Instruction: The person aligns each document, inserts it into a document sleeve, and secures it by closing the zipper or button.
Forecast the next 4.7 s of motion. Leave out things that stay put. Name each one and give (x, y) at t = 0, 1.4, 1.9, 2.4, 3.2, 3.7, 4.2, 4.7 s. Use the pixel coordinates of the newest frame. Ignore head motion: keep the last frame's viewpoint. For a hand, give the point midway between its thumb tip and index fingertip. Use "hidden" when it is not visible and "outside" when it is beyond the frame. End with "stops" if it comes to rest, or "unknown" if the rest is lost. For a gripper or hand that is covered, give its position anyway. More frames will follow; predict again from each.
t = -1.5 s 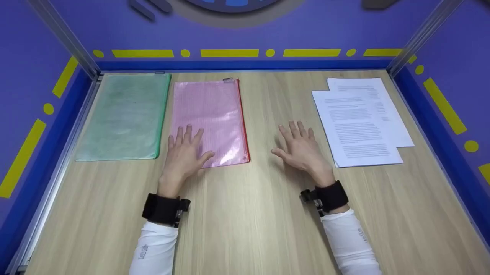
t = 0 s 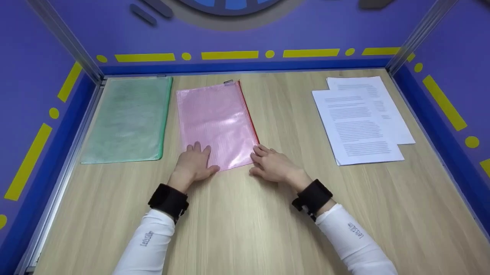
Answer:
pink sleeve with red zipper: (217, 125) (227, 136) (228, 136) (233, 136) (248, 141) stops
left hand: (217, 159) (230, 165) (210, 149) (218, 154) (241, 172) (227, 158) (218, 153) (221, 154)
right hand: (253, 165) (271, 151) (251, 160) (263, 155) (288, 146) (296, 141) (299, 137) (311, 127)

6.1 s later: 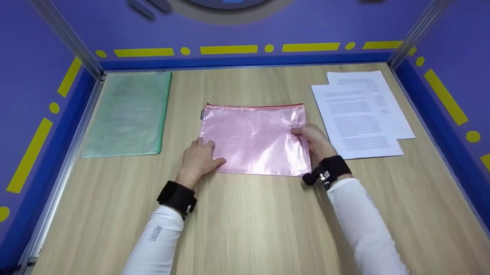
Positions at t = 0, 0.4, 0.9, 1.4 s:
left hand: (221, 156) (214, 148) (207, 134) (200, 124)

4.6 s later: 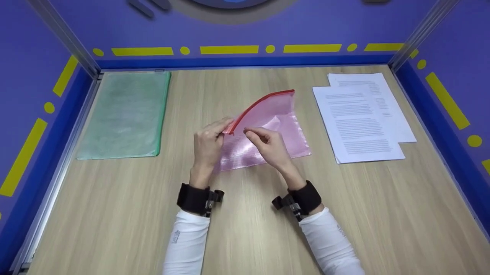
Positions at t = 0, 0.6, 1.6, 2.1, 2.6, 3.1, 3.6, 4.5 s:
right hand: (249, 135) (240, 142) (246, 133) (254, 125) (258, 120) (266, 114) (277, 109) (288, 108)

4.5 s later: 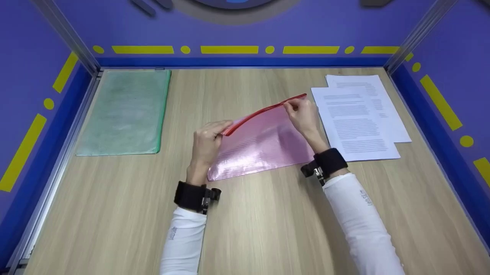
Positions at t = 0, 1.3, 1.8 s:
left hand: (229, 128) (220, 127) (217, 128)
right hand: (288, 107) (316, 105) (320, 109)

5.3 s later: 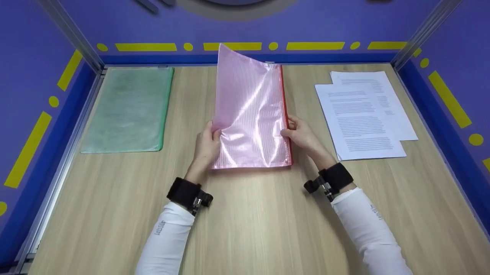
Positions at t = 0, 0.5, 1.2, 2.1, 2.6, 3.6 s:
pink sleeve with red zipper: (250, 115) (248, 126) (245, 130) (237, 122) (230, 119) (228, 117)
left hand: (223, 131) (223, 138) (217, 137) (233, 157) (227, 150) (224, 148)
right hand: (284, 126) (282, 132) (283, 141) (270, 154) (262, 148) (295, 140)

